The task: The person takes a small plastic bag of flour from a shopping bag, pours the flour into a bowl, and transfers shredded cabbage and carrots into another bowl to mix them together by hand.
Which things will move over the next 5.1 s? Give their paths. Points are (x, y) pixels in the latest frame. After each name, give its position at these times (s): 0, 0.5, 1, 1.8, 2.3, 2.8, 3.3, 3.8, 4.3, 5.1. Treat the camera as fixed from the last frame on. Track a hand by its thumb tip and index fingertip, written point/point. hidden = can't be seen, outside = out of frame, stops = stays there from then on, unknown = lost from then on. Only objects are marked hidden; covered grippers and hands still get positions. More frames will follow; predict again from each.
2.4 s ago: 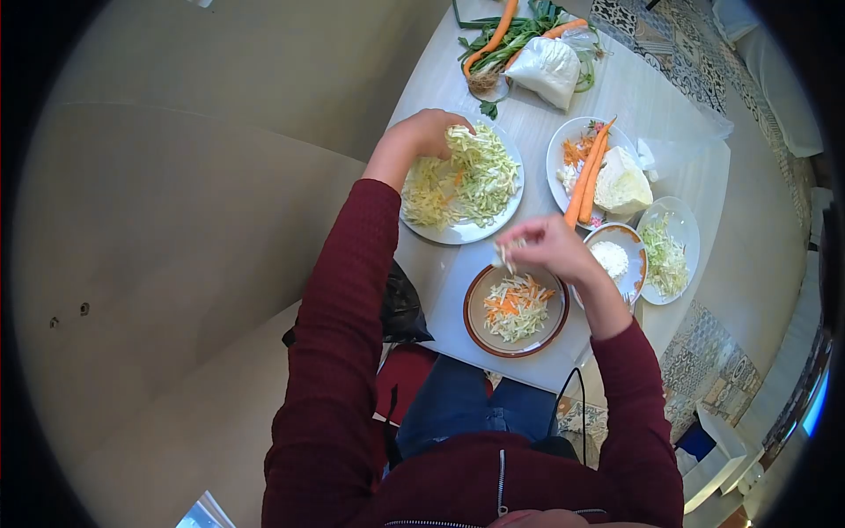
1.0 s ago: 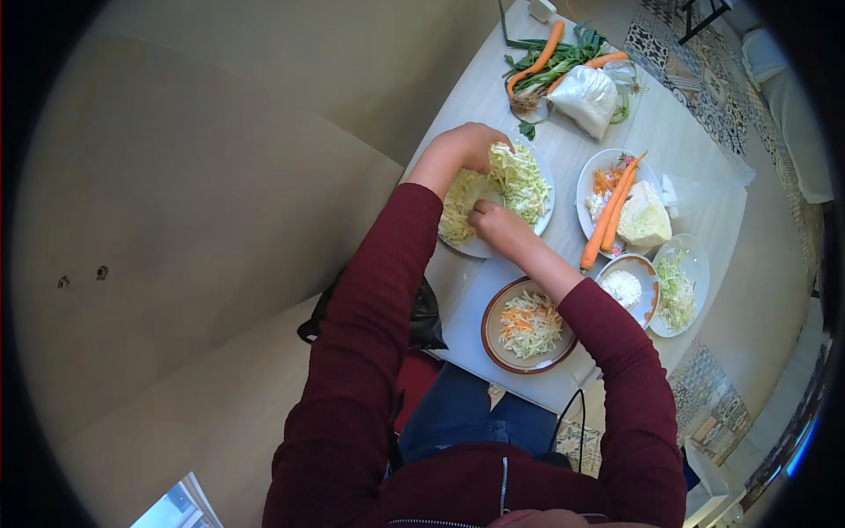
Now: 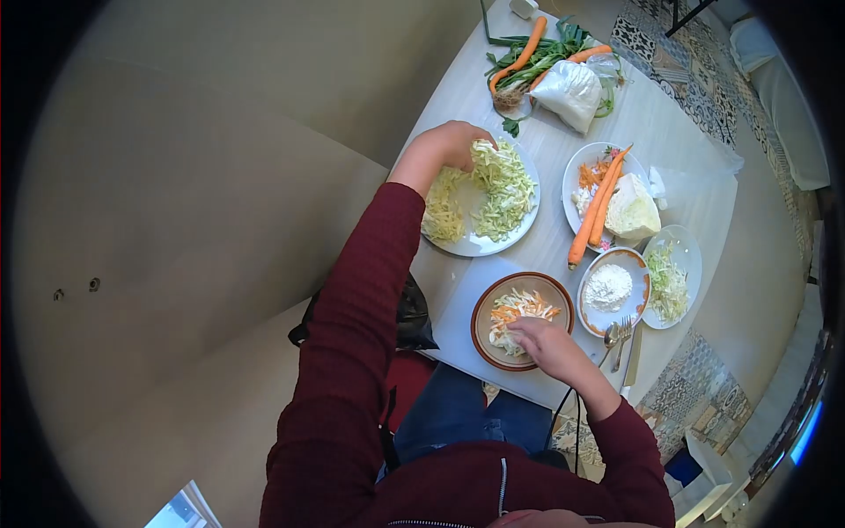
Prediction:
handful of shredded cabbage: (485, 154) (485, 156) (479, 139) (458, 140) (428, 177) (425, 178) (474, 170) hidden hidden hidden
left hand: (462, 173)/(493, 149) (461, 173)/(493, 150) (461, 156)/(487, 135) (448, 160)/(471, 135) (436, 196)/(430, 163) (436, 194)/(426, 161) (473, 198)/(472, 150) (493, 222)/(491, 166) (489, 214)/(483, 164) (460, 209)/(423, 195)
right hand: (518, 335)/(513, 329) (463, 227)/(457, 214) (473, 218)/(473, 211) (536, 332)/(536, 323) (472, 165)/(464, 145) (485, 211)/(468, 204) (518, 168)/(511, 163) (518, 178)/(519, 159) (494, 182)/(494, 153) (491, 174)/(480, 150)

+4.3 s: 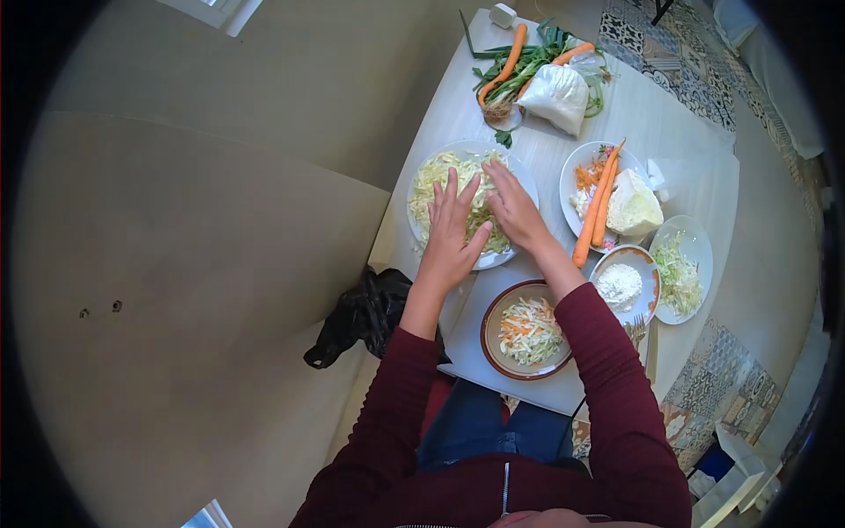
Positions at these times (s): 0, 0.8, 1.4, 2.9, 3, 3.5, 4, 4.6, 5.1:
left hand: (484, 227)/(473, 178) (459, 225)/(423, 214) (434, 237)/(402, 218) (486, 267)/(438, 249) (483, 271)/(434, 253) (481, 277)/(432, 251) (467, 262)/(423, 222) (492, 342)/(491, 310) (526, 337)/(526, 309)
right hand: (489, 194)/(486, 167) (485, 188)/(472, 164) (499, 179)/(491, 162) (508, 225)/(513, 197) (508, 226)/(514, 199) (506, 212)/(508, 199) (501, 203)/(499, 193) (537, 332)/(531, 306) (543, 340)/(539, 311)

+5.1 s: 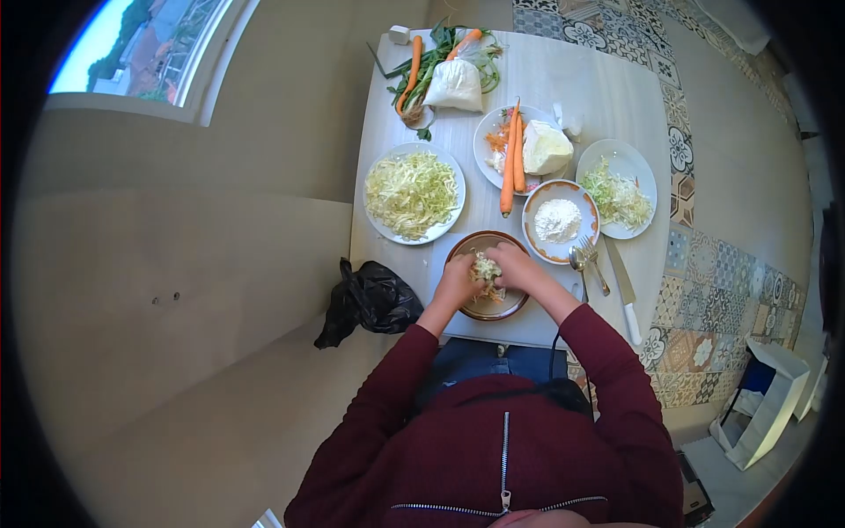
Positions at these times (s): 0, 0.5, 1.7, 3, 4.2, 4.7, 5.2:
left hand: (482, 282)/(475, 259) (473, 288)/(466, 266) (472, 293)/(472, 272) (457, 290)/(457, 277) (475, 291)/(467, 269) (470, 305)/(460, 279) (462, 307)/(460, 285)
right hand: (499, 280)/(486, 257) (501, 280)/(487, 264) (433, 209)/(417, 169) (416, 191)/(414, 170) (493, 285)/(478, 260) (492, 296)/(481, 267) (481, 290)/(470, 272)

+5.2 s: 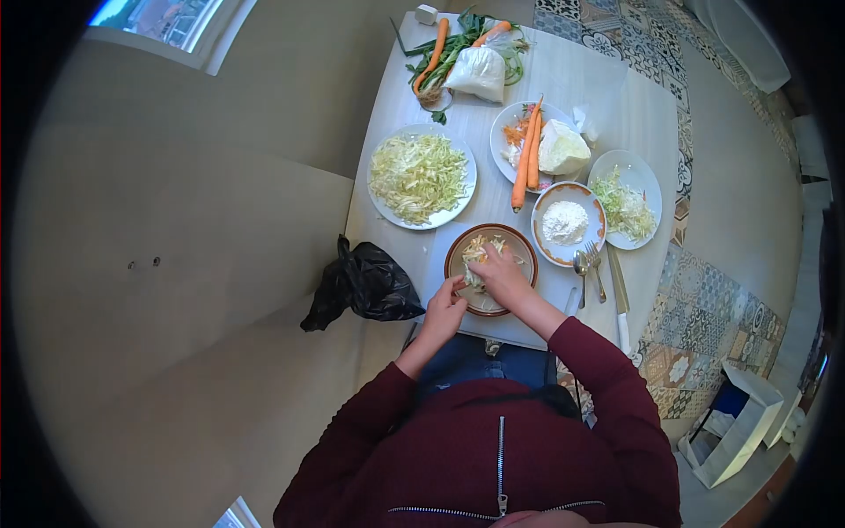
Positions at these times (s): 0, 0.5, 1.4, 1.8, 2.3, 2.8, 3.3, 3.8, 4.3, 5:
left hand: (462, 300)/(461, 277) (463, 302)/(460, 277) (476, 295)/(465, 258) (485, 284)/(476, 253) (479, 290)/(470, 268) (475, 290)/(477, 275) (473, 287)/(471, 284) (464, 295)/(462, 292) (461, 287)/(459, 285) (458, 315)/(457, 313)
right hand: (482, 284)/(472, 264) (501, 280)/(489, 257) (505, 276)/(493, 249) (499, 280)/(491, 250) (502, 287)/(493, 263) (510, 275)/(506, 266) (464, 191)/(455, 165) (448, 151)/(422, 141) (448, 169)/(433, 153) (438, 167)/(430, 145)

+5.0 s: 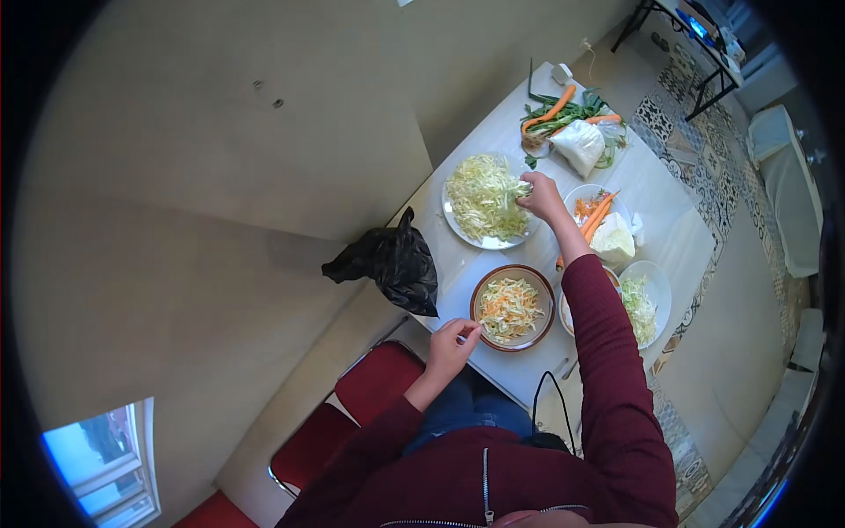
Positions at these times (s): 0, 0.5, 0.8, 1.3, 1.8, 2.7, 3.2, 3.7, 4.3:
brown-rimmed bowl: (512, 308) (512, 308) (512, 308) (513, 308) (505, 329) stops
shredded cabbage and carrot mix: (510, 308) (510, 308) (510, 308) (508, 310) (499, 329) (506, 328) stops
handful of shredded cabbage: (519, 189) (519, 191) (524, 269) hidden hidden hidden hidden hidden hidden
left hand: (480, 329)/(478, 328) (472, 333)/(471, 331) (471, 331)/(469, 328) (483, 294)/(480, 277) (475, 310)/(474, 296) (500, 268)/(501, 265) (493, 330)/(500, 317) (474, 344)/(473, 331) (490, 347)/(491, 318)
right hand: (517, 201)/(520, 179) (517, 205)/(521, 181) (527, 281)/(528, 257) (528, 321)/(521, 305) (524, 328)/(517, 318) (534, 328)/(529, 314) (501, 264)/(500, 257) (514, 303)/(513, 299) (523, 343)/(525, 323)

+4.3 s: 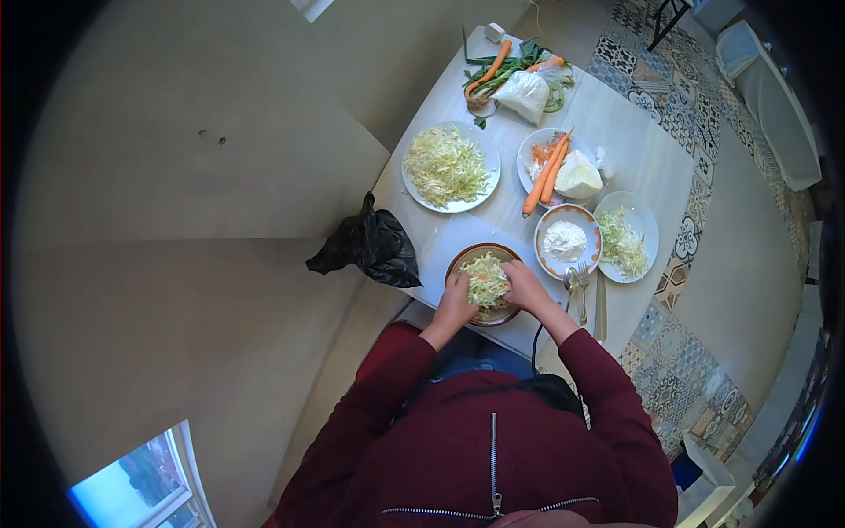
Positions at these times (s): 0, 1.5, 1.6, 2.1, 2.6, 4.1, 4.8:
left hand: (474, 303)/(469, 275) (461, 303)/(452, 280) (468, 302)/(459, 283) (469, 302)/(461, 281) (466, 304)/(459, 284) (474, 296)/(465, 281) (463, 301)/(457, 282)
right hand: (505, 293)/(502, 273) (491, 298)/(480, 269) (492, 300)/(477, 269) (494, 292)/(479, 269) (501, 295)/(487, 277) (497, 293)/(485, 272) (504, 285)/(495, 265)

